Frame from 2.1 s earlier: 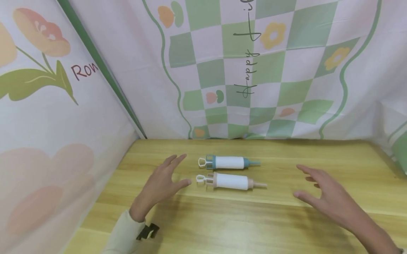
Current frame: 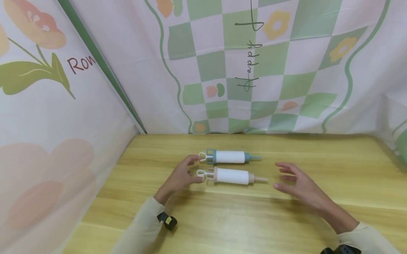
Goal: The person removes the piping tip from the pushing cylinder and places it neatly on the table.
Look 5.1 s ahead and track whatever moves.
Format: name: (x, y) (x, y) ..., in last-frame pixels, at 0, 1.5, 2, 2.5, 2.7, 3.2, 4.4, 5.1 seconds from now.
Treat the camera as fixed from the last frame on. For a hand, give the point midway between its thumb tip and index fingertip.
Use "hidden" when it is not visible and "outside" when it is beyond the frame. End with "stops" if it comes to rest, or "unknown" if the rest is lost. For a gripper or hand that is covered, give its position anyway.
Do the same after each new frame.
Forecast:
white piping cylinder with pink plunger end: (232, 176) (232, 176) (232, 176) (232, 176) (232, 176) (232, 177) (238, 175) (242, 176)
long pink piping tip: (261, 180) (261, 180) (261, 180) (260, 179) (260, 179) (260, 180) (271, 177) (279, 179)
pink screw collar ring: (251, 179) (251, 179) (251, 179) (252, 178) (251, 178) (251, 180) (260, 177) (266, 179)
left hand: (211, 169) (222, 172) (224, 173) (224, 174) (225, 175) (225, 176) (228, 173) (231, 173)
right hand: (284, 173) (267, 173) (262, 175) (258, 176) (258, 177) (258, 179) (266, 174) (273, 177)

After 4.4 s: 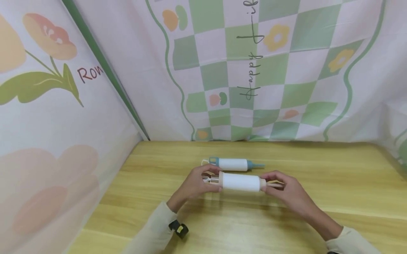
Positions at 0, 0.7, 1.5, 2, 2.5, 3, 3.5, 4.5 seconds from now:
long pink piping tip: (274, 185) (281, 187) (281, 187) (281, 187) (280, 190) (282, 188) (278, 187) hidden
right hand: (269, 182) (276, 184) (277, 183) (276, 181) (275, 184) (276, 185) (274, 184) (277, 177)

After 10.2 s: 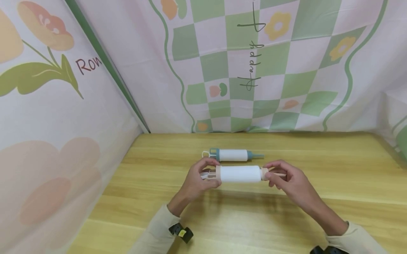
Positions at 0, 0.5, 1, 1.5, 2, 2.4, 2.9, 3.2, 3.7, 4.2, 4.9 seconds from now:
white piping cylinder with pink plunger end: (240, 174) (242, 174) (243, 174) (241, 175) (241, 173) (242, 172) (240, 173) (235, 174) (230, 172) (227, 178) (223, 180)
long pink piping tip: (279, 174) (278, 174) (278, 175) (280, 175) (280, 175) (283, 174) (286, 175) stops
pink screw collar ring: (265, 174) (265, 173) (266, 173) (265, 175) (268, 172) (270, 171) (274, 170) (276, 171) stops
left hand: (228, 173) (228, 173) (228, 173) (228, 173) (227, 173) (227, 172) (224, 173) (221, 172) (218, 172) (217, 177) (215, 179)
right hand: (274, 171) (274, 172) (274, 173) (274, 171) (276, 170) (280, 170) (283, 170) stops

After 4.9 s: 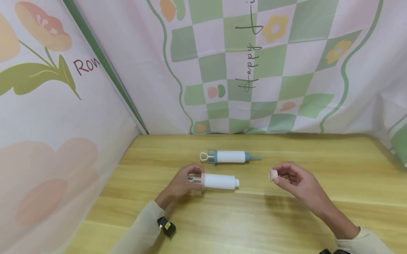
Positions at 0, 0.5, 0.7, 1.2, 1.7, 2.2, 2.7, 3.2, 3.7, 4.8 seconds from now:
long pink piping tip: (284, 178) (282, 178) (280, 178) (282, 179) (280, 179) (280, 180) (278, 181) (275, 183) (272, 184) (266, 187)
pink screw collar ring: (273, 174) (271, 174) (270, 174) (271, 175) (269, 175) (269, 176) (268, 178) (264, 180) (261, 180) (257, 185)
left hand: (213, 180) (212, 181) (211, 181) (210, 178) (209, 172) (216, 169) (227, 172) (242, 176) (253, 179) (263, 185)
right hand: (282, 174) (280, 174) (279, 174) (280, 175) (279, 175) (279, 175) (277, 177) (274, 179) (272, 179) (267, 184)

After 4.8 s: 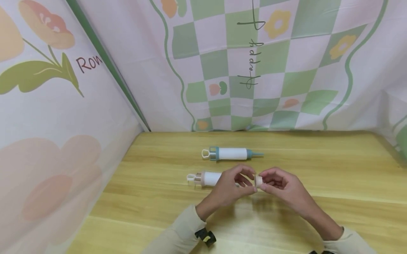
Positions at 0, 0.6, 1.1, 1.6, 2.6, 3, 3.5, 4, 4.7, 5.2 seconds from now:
long pink piping tip: (268, 184) (268, 185) (264, 184) (263, 182) (263, 181) (261, 182) (252, 179) stops

